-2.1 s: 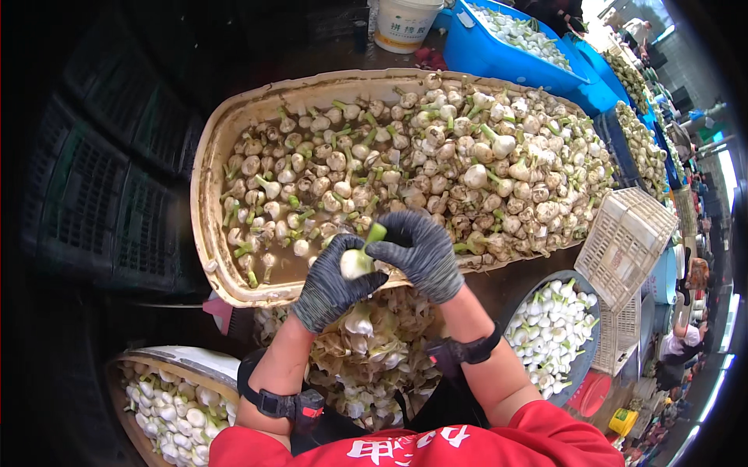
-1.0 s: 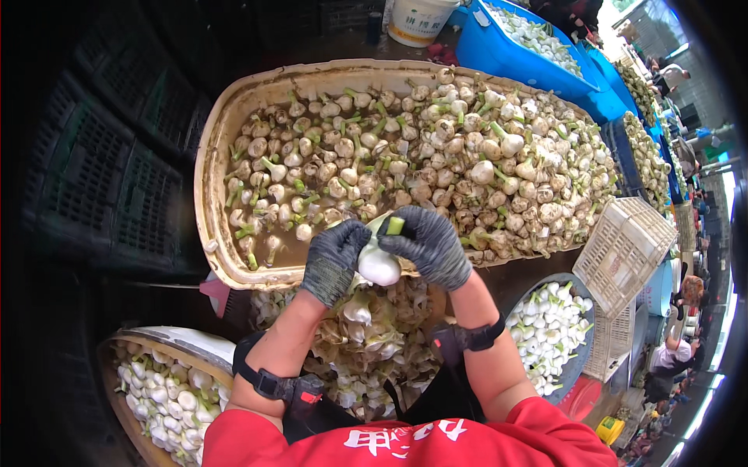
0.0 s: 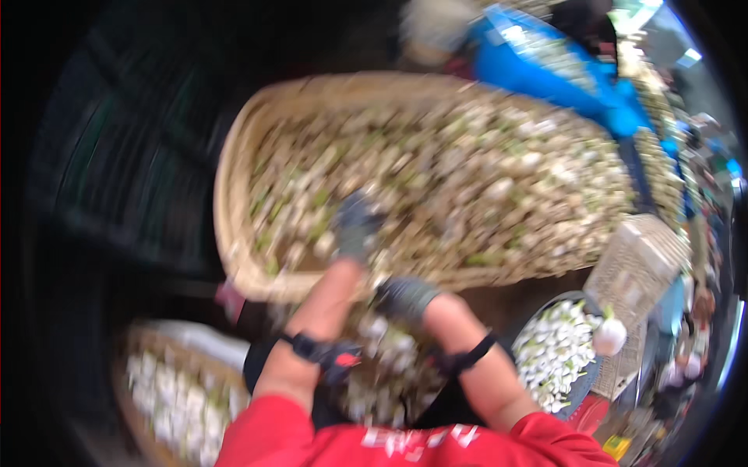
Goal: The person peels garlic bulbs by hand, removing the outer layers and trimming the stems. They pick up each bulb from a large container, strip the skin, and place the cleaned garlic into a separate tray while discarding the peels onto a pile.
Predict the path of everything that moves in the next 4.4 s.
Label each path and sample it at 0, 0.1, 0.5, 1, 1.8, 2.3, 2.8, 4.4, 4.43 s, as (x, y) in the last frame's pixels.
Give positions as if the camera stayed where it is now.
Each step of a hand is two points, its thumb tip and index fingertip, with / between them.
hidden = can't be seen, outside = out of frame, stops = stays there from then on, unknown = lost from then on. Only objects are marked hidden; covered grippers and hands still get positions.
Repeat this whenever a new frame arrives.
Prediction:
garlic bulb with green stem: hidden hidden hidden (375, 234) (364, 258) (366, 254) (321, 224) (379, 254) (375, 259)
left hand: (377, 220)/(378, 213) (312, 239)/(307, 236) (325, 242)/(319, 245) (363, 228)/(377, 223) (355, 241)/(371, 231) (366, 233)/(372, 231) (303, 210)/(305, 212) (378, 267)/(384, 235) (374, 269)/(385, 236)
right hand: (383, 305)/(382, 297) (364, 310)/(364, 298) (362, 288)/(368, 266) (396, 228)/(395, 219) (428, 214)/(430, 213) (389, 235)/(388, 233) (366, 300)/(359, 289) (409, 233)/(414, 223) (415, 228)/(421, 218)

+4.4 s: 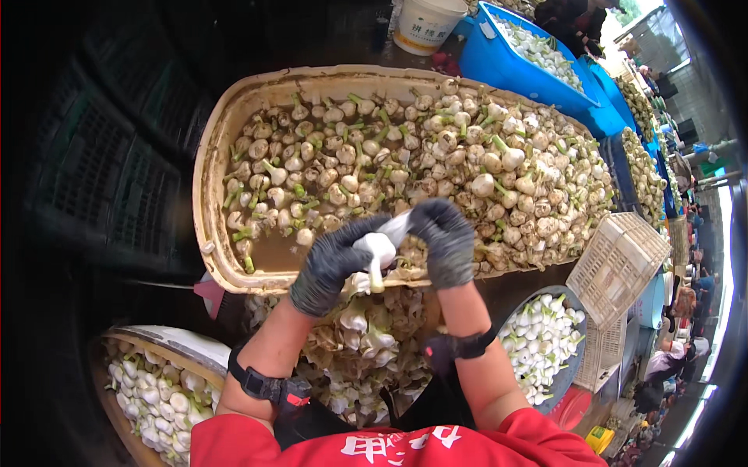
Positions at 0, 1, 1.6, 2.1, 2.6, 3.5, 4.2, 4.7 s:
garlic bulb with green stem: (305, 237) (310, 231) (343, 239) (360, 254) (353, 256) (359, 258) (376, 224) (630, 356)
garlic bulb with green stem: hidden hidden hidden (309, 242) (309, 242) (309, 242) (309, 242) (330, 238)
left hand: (372, 260)/(383, 224) (269, 208)/(282, 219) (339, 219)/(362, 219) (351, 237)/(371, 226) (352, 227)/(373, 228) (355, 236)/(358, 232) (376, 228)/(360, 186) (337, 221)/(322, 215)
right hand: (414, 216)/(421, 206) (346, 293)/(346, 276) (376, 239)/(376, 229) (449, 192)/(451, 192) (386, 230)/(384, 226) (368, 235)/(383, 216) (399, 238)/(411, 216) (362, 307)/(363, 287)

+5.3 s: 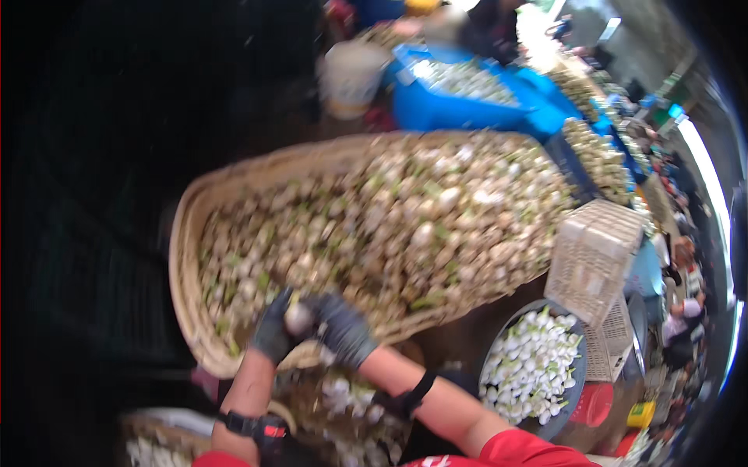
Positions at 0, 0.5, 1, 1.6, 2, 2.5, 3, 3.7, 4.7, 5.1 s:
garlic bulb with green stem: (298, 316) (298, 325) (297, 329) (318, 342) (252, 314) (271, 310) (584, 344) hidden hidden hidden
garlic bulb with green stem: hidden hidden hidden hidden hidden hidden hidden hidden (375, 375) (313, 343)
left hand: (290, 287)/(313, 294) (283, 304)/(303, 303) (285, 311)/(306, 305) (309, 321)/(315, 320) (243, 304)/(253, 298) (289, 298)/(287, 283) (314, 334)/(284, 334) (324, 331)/(319, 316) (360, 376)/(348, 356) (293, 330)/(318, 324)
right hand: (301, 331)/(305, 298) (314, 323)/(313, 317) (354, 330)/(362, 325) (315, 322)/(326, 315) (324, 332)/(325, 325) (333, 322)/(337, 297) (412, 271)/(417, 263) (409, 278)/(412, 267) (364, 392)/(380, 360) (339, 333)/(331, 320)

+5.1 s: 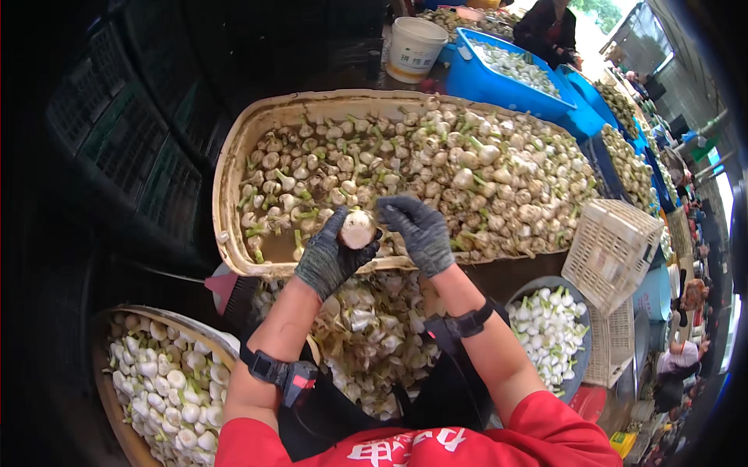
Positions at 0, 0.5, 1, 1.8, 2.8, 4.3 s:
garlic bulb with green stem: (356, 229) (345, 219) (357, 228) (360, 223) (347, 219) (378, 241)
left hand: (342, 208)/(365, 213) (337, 204)/(346, 207) (363, 222)/(362, 213) (357, 215)/(355, 211) (346, 212)/(344, 212) (377, 233)/(379, 223)
right hand: (387, 213)/(382, 202) (361, 215)/(363, 207) (363, 235)/(367, 223) (375, 195)/(372, 201) (366, 221)/(374, 199) (389, 252)/(395, 230)

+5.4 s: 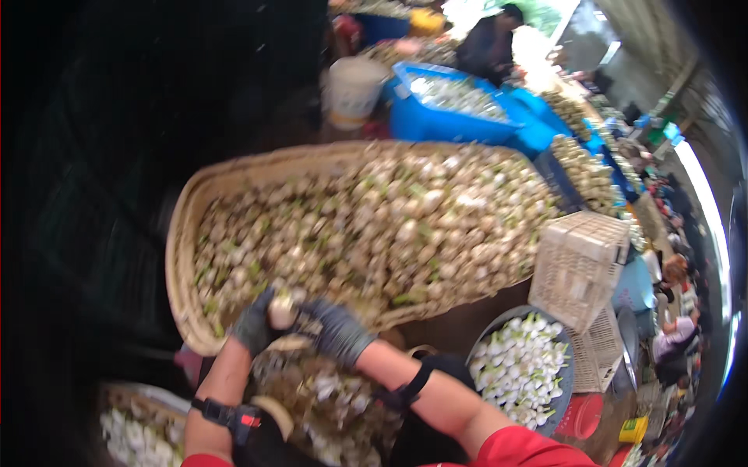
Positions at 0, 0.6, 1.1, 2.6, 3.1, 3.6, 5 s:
garlic bulb with green stem: (282, 311) (285, 315) (288, 329) (302, 330) (291, 312) (300, 318) (559, 352)
left hand: (279, 299)/(295, 302) (269, 292)/(287, 293) (276, 299)/(301, 299) (311, 310)/(312, 301) (285, 287)/(283, 276) (299, 302)/(288, 302) (332, 268)/(327, 251)
right hand: (299, 329)/(298, 310) (303, 312)/(300, 304) (364, 271)/(371, 266) (320, 291)/(318, 291) (313, 286)/(310, 287) (310, 305)/(309, 293) (332, 407)/(319, 390)

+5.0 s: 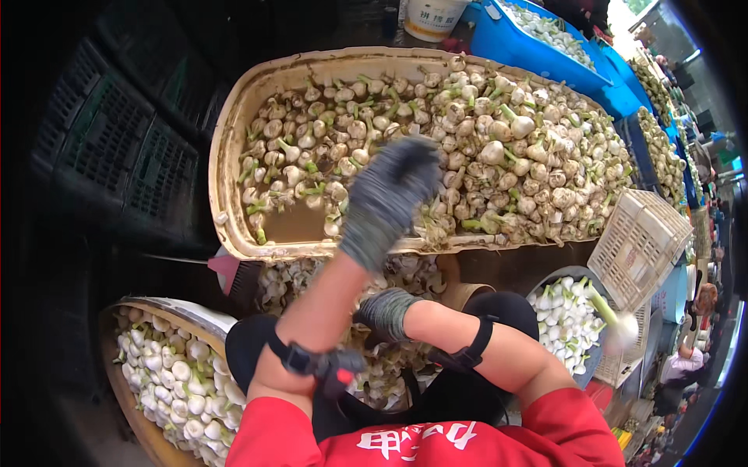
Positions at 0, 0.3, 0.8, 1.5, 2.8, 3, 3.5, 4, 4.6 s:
garlic bulb with green stem: hidden hidden (344, 213) (375, 231) (366, 222) (367, 218) (350, 219) (368, 208) (377, 206)
left hand: (412, 173)/(408, 152) (337, 234)/(320, 224) (352, 209)/(362, 208) (363, 203)/(391, 213) (385, 215)/(376, 205) (379, 212)/(369, 194) (319, 175)/(365, 178) (394, 214)/(378, 190) (341, 192)/(343, 186)
right hand: (374, 336)/(363, 314) (373, 315)/(371, 302) (371, 218)/(373, 206) (457, 149)/(459, 155) (395, 196)/(390, 201) (391, 198)/(387, 199) (403, 216)/(403, 208) (384, 194)/(392, 192) (403, 202)/(403, 190)

